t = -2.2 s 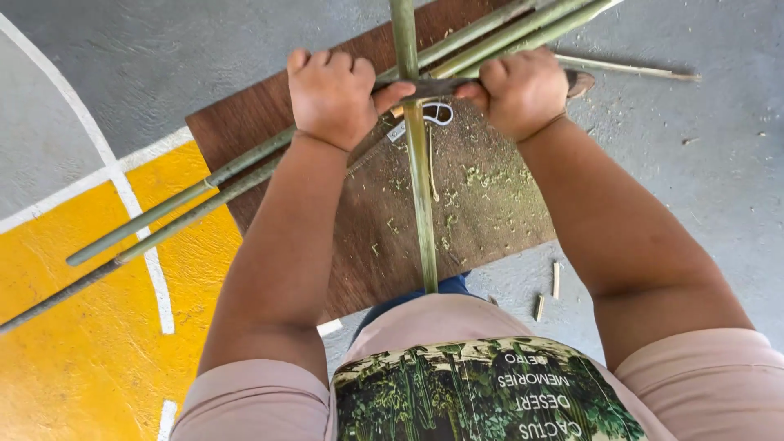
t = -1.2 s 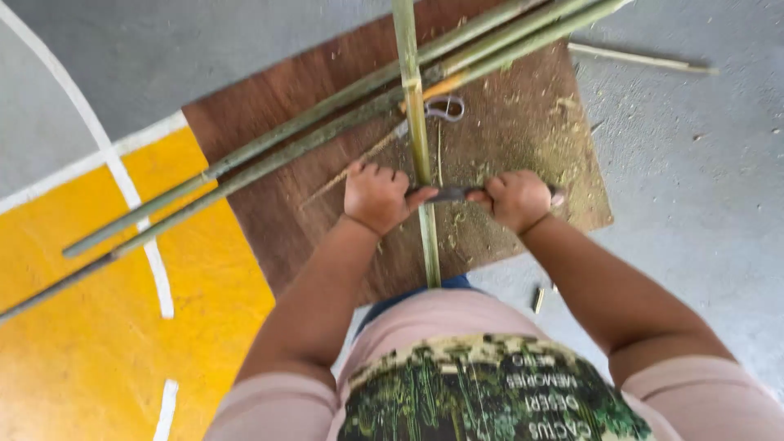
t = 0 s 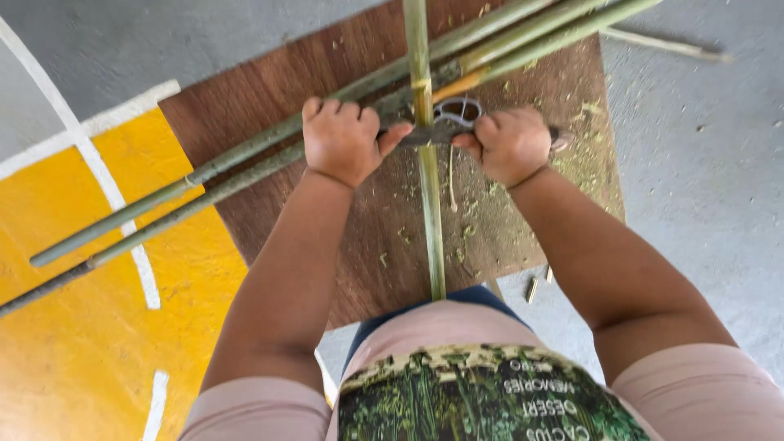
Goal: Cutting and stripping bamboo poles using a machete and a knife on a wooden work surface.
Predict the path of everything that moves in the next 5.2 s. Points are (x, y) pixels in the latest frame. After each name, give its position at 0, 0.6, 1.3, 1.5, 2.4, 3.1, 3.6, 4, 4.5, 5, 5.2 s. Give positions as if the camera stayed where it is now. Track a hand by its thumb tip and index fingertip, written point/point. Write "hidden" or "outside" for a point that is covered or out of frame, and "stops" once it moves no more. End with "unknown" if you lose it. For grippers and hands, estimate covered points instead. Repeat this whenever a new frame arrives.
machete with dark blade: (436, 135) (438, 165) (433, 111) (436, 181) (443, 125) (450, 82) (444, 159) (449, 111) (453, 123) (450, 135) (447, 153)
left hand: (408, 128)/(361, 130) (409, 160)/(363, 173) (403, 116)/(357, 122) (405, 175)/(364, 179) (415, 123)/(367, 123) (420, 69)/(370, 75) (402, 131)/(384, 145) (411, 73)/(385, 97) (415, 89)/(389, 107) (406, 105)/(387, 121) (403, 125)/(389, 136)
right hand: (451, 137)/(485, 137) (451, 170)/(489, 170) (448, 122)/(483, 116) (450, 184)/(476, 180) (453, 131)/(492, 132) (474, 105)/(519, 103) (460, 171)/(501, 174) (476, 121)/(516, 125) (478, 123)/(513, 131) (469, 139)/(507, 139) (463, 154)/(501, 155)

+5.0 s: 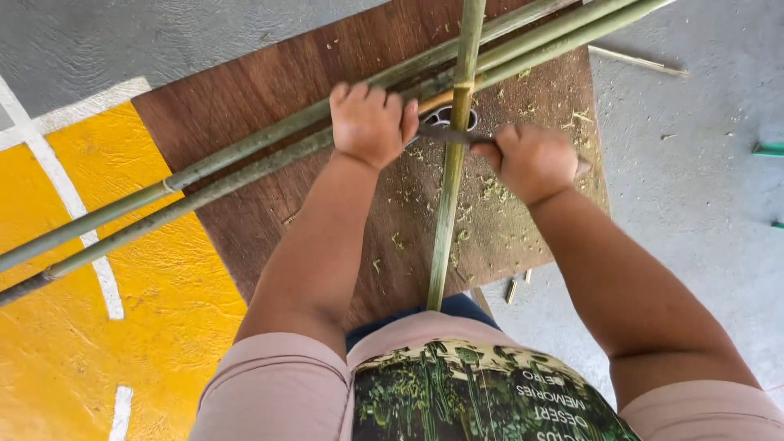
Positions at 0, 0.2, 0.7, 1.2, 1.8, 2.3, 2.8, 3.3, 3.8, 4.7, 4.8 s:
machete with dark blade: (456, 136) (452, 156) (444, 180) (442, 187) (442, 202) (456, 117) (447, 157) (448, 138) (448, 157) (503, 236) (513, 232)
partly shaved green bamboo pole: (463, 94) (463, 94) (463, 94) (463, 94) (463, 94) (463, 94) (463, 94) (463, 94) (463, 94) (428, 92) (427, 88)
left hand: (411, 100)/(386, 115) (410, 123)/(390, 133) (404, 152)/(382, 164) (399, 161)/(379, 169) (407, 175)/(380, 186) (421, 75)/(382, 86) (412, 120)/(370, 132) (402, 90)/(363, 119) (409, 121)/(368, 134) (447, 187)/(429, 193) (444, 175)/(431, 187)
right hand: (477, 142)/(514, 144) (470, 158)/(505, 160) (456, 184)/(489, 186) (459, 196)/(491, 198) (460, 214)/(485, 211) (473, 134)/(501, 131) (469, 174)/(497, 177) (471, 160)/(499, 161) (472, 175)/(504, 175) (530, 257)/(543, 259) (536, 256)/(545, 257)

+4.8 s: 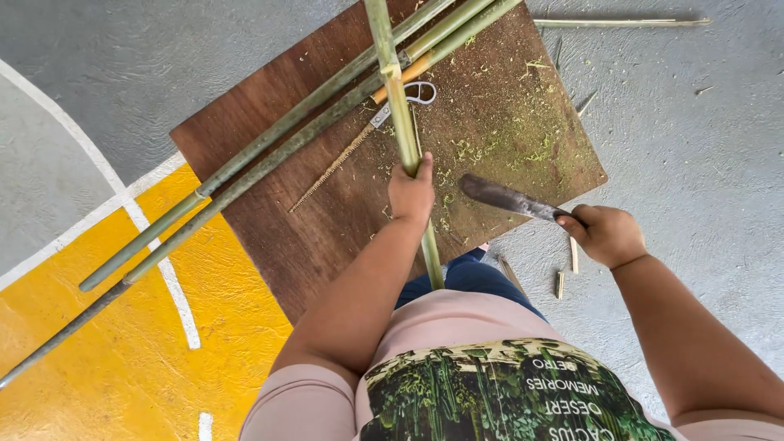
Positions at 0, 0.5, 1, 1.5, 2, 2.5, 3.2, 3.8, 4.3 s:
machete with dark blade: (529, 206) (483, 154) (426, 58) (424, 88) (419, 69) (421, 61) (427, 69) (427, 85) (426, 125)
partly shaved green bamboo pole: (392, 80) (407, 70) (409, 33) stops
left hand: (431, 154)/(426, 170) (447, 161)/(437, 176) (397, 2)/(361, 22) (388, 43)/(365, 73) (385, 25)/(366, 54) (384, 18)/(359, 56) (381, 26)/(363, 59) (378, 50)/(364, 84) (387, 89)/(366, 116)
right hand: (557, 225)/(572, 226) (516, 176)/(533, 180) (439, 73)/(472, 75) (439, 91)/(471, 87) (435, 82)/(466, 83) (439, 76)/(472, 73) (441, 87)/(480, 91) (440, 90)/(475, 86) (444, 138)/(472, 133)

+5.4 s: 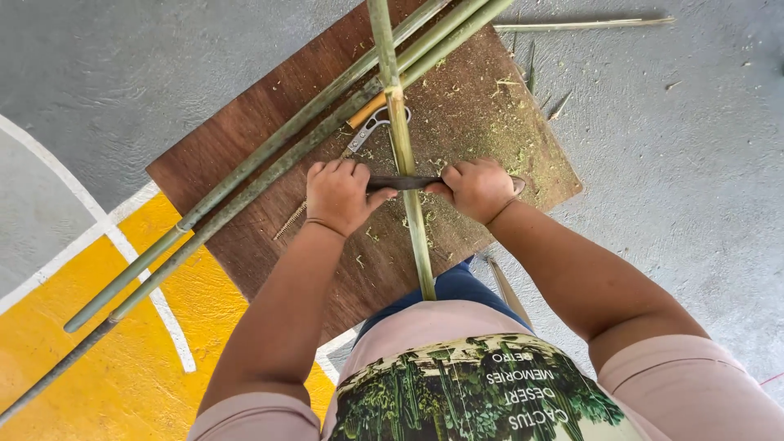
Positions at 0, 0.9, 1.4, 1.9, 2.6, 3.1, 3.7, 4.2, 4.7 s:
machete with dark blade: (412, 183) (416, 179) (409, 182) (409, 191) (427, 213) (427, 222) (413, 181) (435, 214) (439, 234)
left hand: (397, 195)/(358, 188) (387, 182)/(348, 190) (378, 189)/(341, 197) (376, 196)/(339, 206) (404, 217)/(372, 214) (392, 226)/(362, 228) (373, 187)/(337, 193) (402, 210)/(368, 209) (409, 232)/(379, 231)
right hand: (429, 194)/(454, 183) (437, 192)/(463, 189) (430, 197)/(457, 198) (428, 211)/(450, 205) (444, 224)/(467, 216) (444, 233)/(462, 222) (428, 199)/(458, 190) (449, 223)/(475, 220) (454, 244)/(479, 241)

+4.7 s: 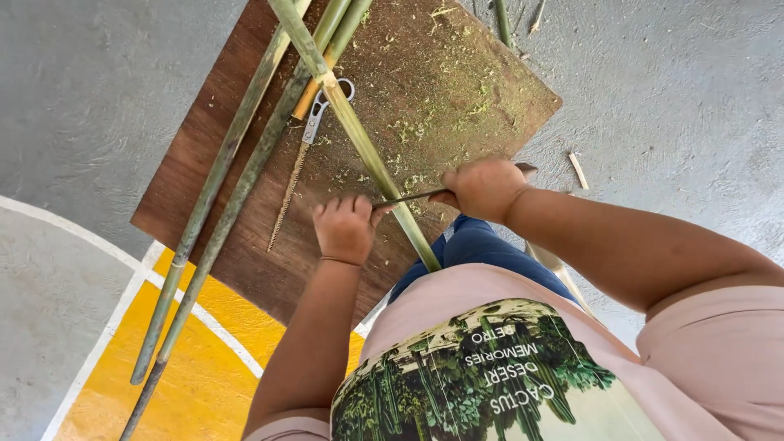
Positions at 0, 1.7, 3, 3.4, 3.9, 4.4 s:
machete with dark blade: (416, 196) (438, 46) (457, 105) (357, 79) (318, 51) (332, 51)
partly shaved green bamboo pole: (330, 86) hidden (285, 79) (294, 24) stops
right hand: (431, 202)/(461, 191) (478, 82)/(487, 92) (493, 124)/(506, 125) (407, 87)/(439, 85) (349, 50)/(390, 33) (363, 57)/(402, 40)

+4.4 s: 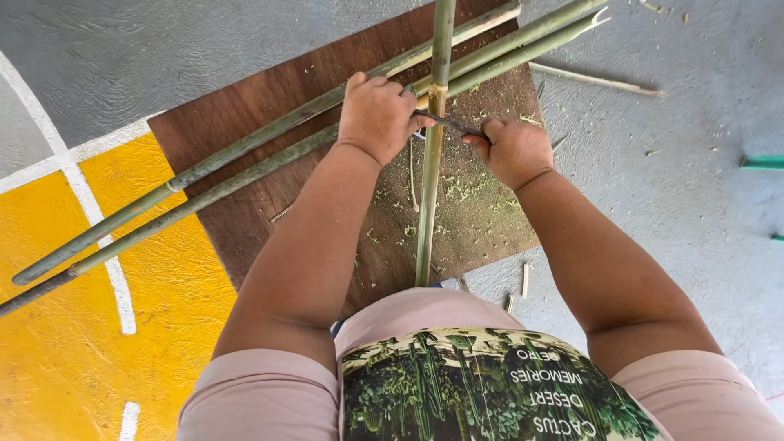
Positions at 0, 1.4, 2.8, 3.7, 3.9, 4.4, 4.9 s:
machete with dark blade: (448, 124) (456, 123) (445, 144) (442, 196) (445, 132) (443, 146) (445, 138)
left hand: (433, 129)/(403, 117) (442, 133)/(407, 121) (433, 144)/(392, 136) (425, 193)/(389, 188) (428, 150)/(387, 144) (425, 157)/(389, 148) (424, 136)/(383, 125)
right hand: (464, 140)/(496, 146) (471, 147)/(498, 157) (459, 164)/(487, 172) (455, 205)/(482, 209) (455, 160)/(486, 170) (455, 169)/(484, 178) (460, 145)/(494, 157)

